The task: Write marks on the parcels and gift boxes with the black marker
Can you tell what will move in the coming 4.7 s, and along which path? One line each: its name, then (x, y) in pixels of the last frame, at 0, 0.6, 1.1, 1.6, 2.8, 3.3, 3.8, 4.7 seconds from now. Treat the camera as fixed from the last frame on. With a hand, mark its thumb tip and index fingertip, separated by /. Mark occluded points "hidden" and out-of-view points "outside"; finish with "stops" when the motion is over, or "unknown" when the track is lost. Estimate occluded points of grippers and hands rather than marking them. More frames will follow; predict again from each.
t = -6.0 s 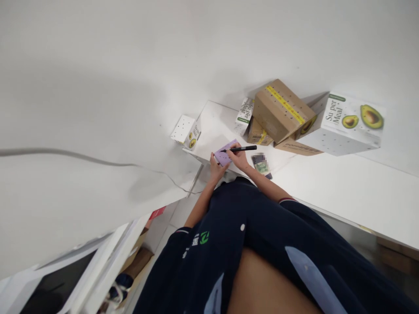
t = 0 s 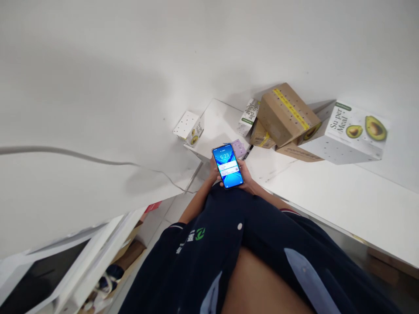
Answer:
small purple gift box: hidden (230, 152) (222, 150) (222, 121) (232, 115) stops
black marker: (248, 152) (248, 152) (248, 152) (248, 152) (244, 165) (251, 160) (247, 149) (247, 157)
smartphone: (228, 166) (254, 168) (261, 165) (257, 165) (262, 167) stops
small white Super Meal avocado box: (189, 128) (189, 128) (189, 128) (189, 128) (197, 134) (228, 153) stops
right hand: (233, 156)/(218, 163) (254, 166)/(252, 163) (257, 170)/(266, 163) (254, 170)/(258, 164) (245, 166)/(244, 163) (249, 159)/(252, 158) (242, 149)/(244, 151) (243, 153)/(244, 155)

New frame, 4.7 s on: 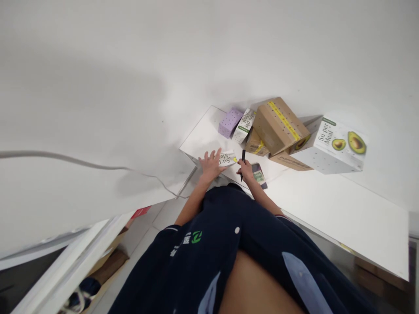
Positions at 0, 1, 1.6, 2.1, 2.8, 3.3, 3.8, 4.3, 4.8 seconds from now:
black marker: (243, 163) (245, 159) (252, 154) (242, 145) (232, 149) (227, 150) stops
small white Super Meal avocado box: (225, 160) (223, 157) (222, 152) (221, 152) (221, 153) (223, 153) stops
left hand: (225, 168)/(220, 149) (219, 163)/(208, 150) (215, 159)/(202, 149) (218, 167)/(215, 156) (216, 166)/(216, 157) (215, 165)/(213, 154) stops
right hand: (239, 160)/(240, 162) (240, 158)/(241, 156) (249, 146)/(241, 151) (230, 142)/(229, 145) (220, 149)/(219, 147) (214, 149)/(216, 151) stops

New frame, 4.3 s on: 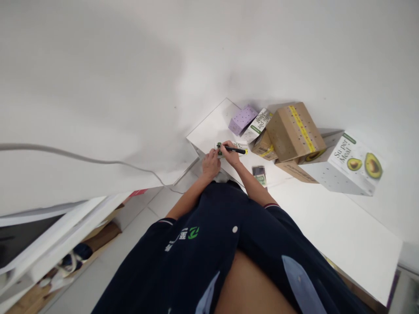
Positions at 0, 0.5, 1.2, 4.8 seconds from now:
black marker: (233, 149) (233, 149) (252, 157) hidden
smartphone: (259, 176) (259, 176) (259, 176) (232, 166)
right hand: (221, 145)/(222, 148) (221, 146)/(222, 148) (241, 151)/(242, 156) (237, 161)/(225, 161)

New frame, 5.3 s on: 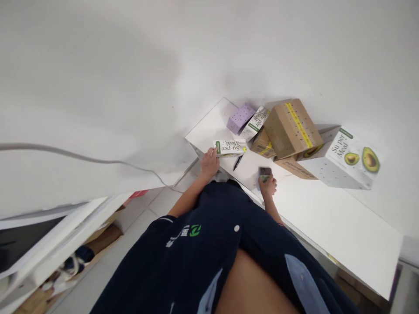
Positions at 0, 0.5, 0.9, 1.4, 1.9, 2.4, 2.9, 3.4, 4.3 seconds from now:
small purple gift box: (240, 119) (240, 119) (240, 119) (240, 119) (240, 119) (240, 119) (241, 117) (228, 135) (225, 158)
black marker: (238, 161) (238, 161) (239, 163) (242, 166) (241, 168) (241, 170) (241, 171) (242, 171) (246, 168)
small white Super Meal avocado box: (230, 148) (230, 148) (229, 148) (217, 139) (209, 121) (220, 99) stops
left hand: (217, 159)/(217, 148) (216, 158)/(214, 146) (217, 156)/(212, 140) (215, 149)/(202, 137) (209, 135)/(195, 129) (222, 118)/(211, 110) (236, 133)/(232, 115) (226, 151)/(215, 133) (217, 157)/(213, 159)
right hand: (260, 178)/(271, 174) (246, 165)/(252, 160) (238, 164)/(241, 158) (241, 168)/(243, 163) unknown

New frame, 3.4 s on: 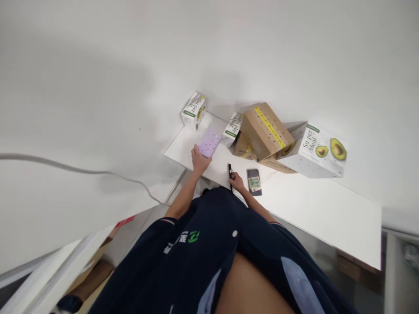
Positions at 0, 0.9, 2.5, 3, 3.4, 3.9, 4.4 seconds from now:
small purple gift box: (209, 144) (210, 168) (221, 172) (214, 157) (211, 162) (213, 164) (210, 161)
black marker: (230, 176) (234, 173) hidden (238, 161) (230, 163) (233, 164) (232, 167)
left hand: (211, 159)/(197, 143) (202, 167)/(199, 169) (215, 173)/(212, 171) (208, 169)/(207, 163) (206, 165)/(200, 161) (209, 170)/(203, 160) (207, 174)/(205, 171)

